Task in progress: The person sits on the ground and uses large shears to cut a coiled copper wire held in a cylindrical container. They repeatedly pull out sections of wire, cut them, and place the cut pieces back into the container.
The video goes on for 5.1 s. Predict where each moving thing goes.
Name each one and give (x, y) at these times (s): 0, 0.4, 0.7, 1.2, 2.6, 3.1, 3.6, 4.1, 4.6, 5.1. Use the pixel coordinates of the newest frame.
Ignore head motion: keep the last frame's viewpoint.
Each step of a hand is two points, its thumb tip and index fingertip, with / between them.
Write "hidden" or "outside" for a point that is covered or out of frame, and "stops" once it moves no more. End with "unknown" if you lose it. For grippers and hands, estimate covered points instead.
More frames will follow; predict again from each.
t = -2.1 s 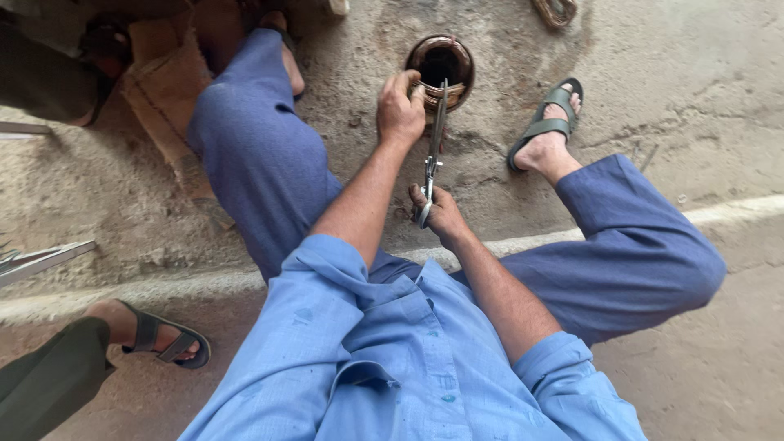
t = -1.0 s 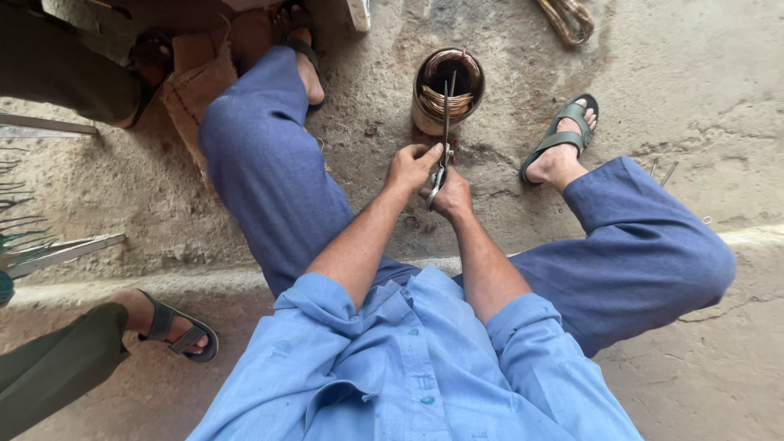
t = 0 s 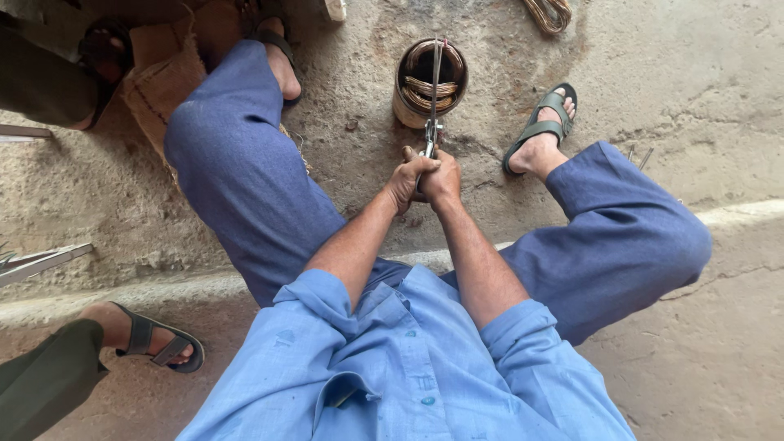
left hand: (433, 162)/(439, 163) (435, 169)/(435, 175) (440, 166)/(440, 164) (438, 167)/(440, 152) (439, 156)/(440, 164) (431, 153)/(433, 141) (428, 157)/(431, 142) (436, 160)/(436, 157) (433, 151)/(437, 144) (439, 160)/(438, 164)
right hand: (405, 149)/(422, 163) (409, 160)/(420, 174) (407, 148)/(421, 161) (407, 147)/(423, 164) (413, 152)/(416, 162) (404, 138)/(417, 152) (405, 141)/(417, 150) (407, 144)/(421, 162) (403, 131)/(419, 142) (414, 151)/(420, 164)

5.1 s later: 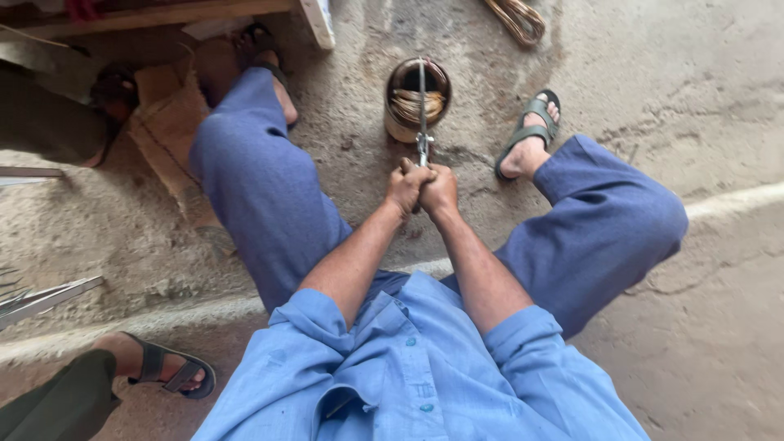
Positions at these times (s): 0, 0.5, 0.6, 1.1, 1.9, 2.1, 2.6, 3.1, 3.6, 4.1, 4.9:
large metal shears: (423, 137) (426, 119) (428, 122) (426, 133) (425, 124) (425, 132) (424, 123) (427, 126) (424, 131) (474, 126) (440, 183)
left hand: (432, 170)/(432, 174) (447, 146)/(442, 139) (445, 149)/(443, 146) (443, 158)/(438, 163) (436, 160)/(432, 154) (433, 170)/(431, 169) (435, 156)/(433, 156) (437, 160)/(439, 163) (434, 164)/(428, 163) (423, 129)/(405, 82) (416, 120)/(410, 111)
right hand: (407, 163)/(415, 175) (410, 139)/(416, 156) (412, 142)/(416, 157) (417, 152)/(422, 166) (406, 146)/(414, 163) (404, 156)/(414, 175) (404, 143)/(409, 159) (412, 149)/(421, 167) (412, 158)/(420, 171) (442, 141)/(459, 146) (434, 132)/(461, 111)

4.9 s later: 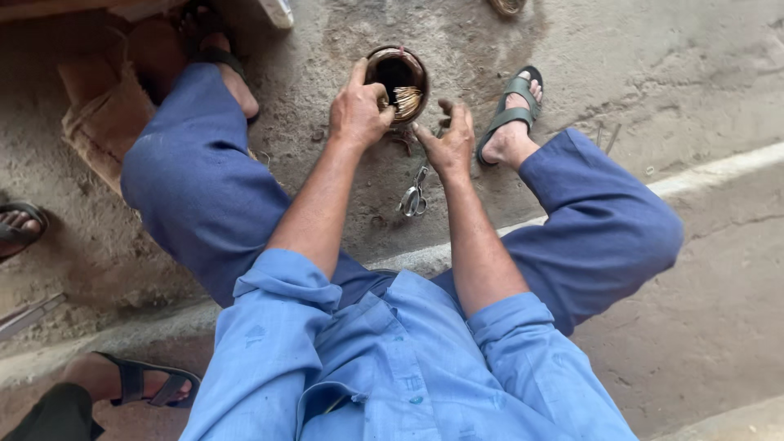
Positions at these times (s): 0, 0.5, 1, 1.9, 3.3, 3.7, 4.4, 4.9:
large metal shears: (423, 175) (423, 175) (423, 175) (423, 175) (423, 171) (424, 168) (457, 139) (405, 190)
left hand: (390, 111)/(383, 101) (385, 89)/(372, 88) (359, 63)/(358, 74) (366, 75)/(360, 79) (384, 130)/(381, 120) (381, 124)/(377, 116) (410, 125)/(399, 113) (422, 150)/(417, 157)
right hand: (410, 125)/(439, 100) (389, 105)/(412, 88) (422, 79)/(430, 89) (423, 90)/(430, 92) (405, 178)/(421, 186) (405, 175)/(420, 182) (430, 146)/(445, 139) (429, 222)/(414, 223)

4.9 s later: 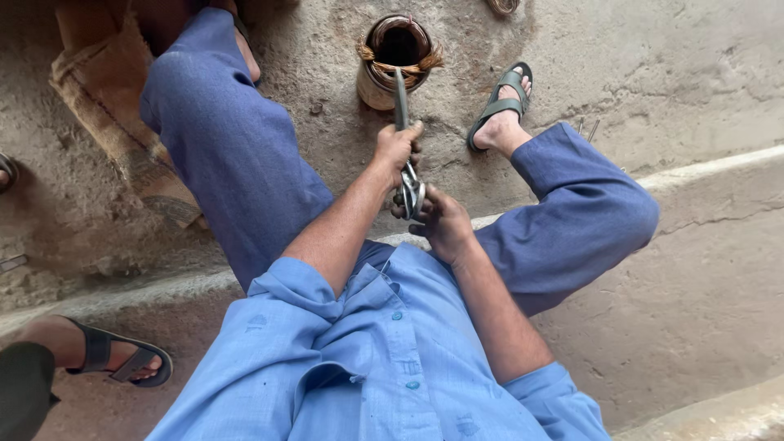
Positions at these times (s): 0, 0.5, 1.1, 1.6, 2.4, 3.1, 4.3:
large metal shears: (405, 153) (416, 143) (403, 132) (393, 126) (391, 105) (395, 88) (396, 95)
left hand: (420, 123)/(415, 132) (438, 129)/(426, 137) (408, 97)/(410, 121) (410, 113)/(397, 117) (404, 131)/(387, 124) (392, 113)/(376, 109) (396, 133)/(401, 127)
right hand: (427, 186)/(411, 189) (424, 172)/(402, 190) (385, 168)/(390, 175) (367, 171)/(382, 153) (382, 134)/(391, 133) (380, 122)/(390, 124) (382, 126)/(386, 130)

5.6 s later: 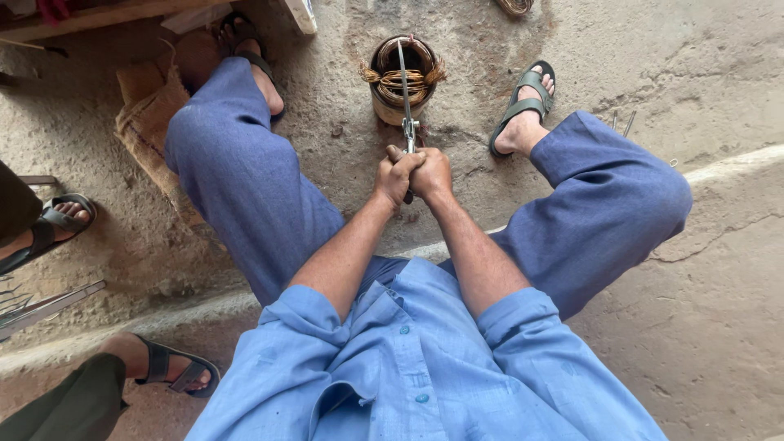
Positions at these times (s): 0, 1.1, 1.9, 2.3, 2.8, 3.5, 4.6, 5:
large metal shears: (408, 123) (407, 106) (408, 112) (408, 109) (406, 104) (407, 120) (406, 141) (407, 114)
left hand: (419, 154)/(422, 159) (416, 134)/(420, 143) (418, 139)/(424, 150) (417, 138)/(423, 145) (419, 132)/(427, 138) (419, 149)/(420, 157) (415, 163)/(418, 181) (426, 142)/(420, 145)
right hand: (390, 149)/(409, 168) (386, 132)/(404, 153) (388, 139)/(410, 161) (387, 134)/(407, 155) (385, 133)/(407, 150) (387, 146)/(407, 165) (390, 164)/(409, 181) (393, 137)/(407, 155)

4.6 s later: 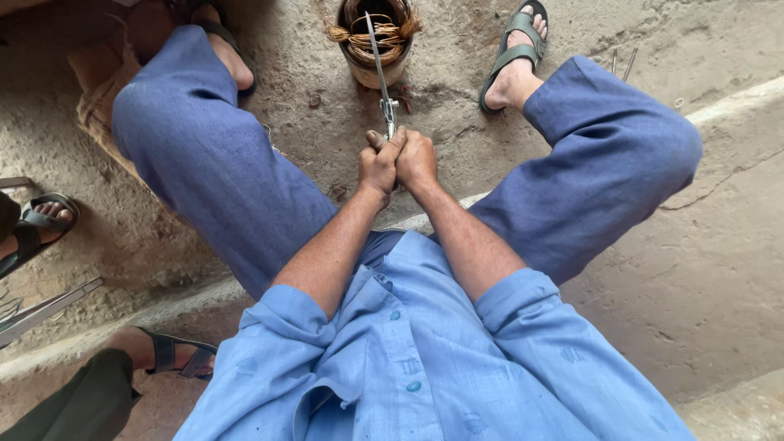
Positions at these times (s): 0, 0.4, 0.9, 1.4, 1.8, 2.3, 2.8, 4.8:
large metal shears: (387, 105) (386, 75) (386, 65) (392, 78) (391, 74) (438, 39) (498, 8) hidden
metal cylinder with copper wire coils: (375, 38) (375, 38) (375, 38) (375, 38) (375, 38) (375, 38) (392, 46) (372, 38)
left hand: (399, 129)/(404, 148) (409, 104)/(404, 108) (410, 90)/(412, 99) (415, 107)/(411, 112) (413, 100)/(408, 108) (369, 71)/(329, 50) (380, 48)/(357, 40) (385, 48)/(374, 47)
right hand: (372, 133)/(395, 149) (372, 103)/(390, 120) (371, 91)/(390, 115) (379, 107)/(395, 121) (380, 100)/(388, 117) (419, 81)/(426, 95) (460, 72)/(475, 80) unknown

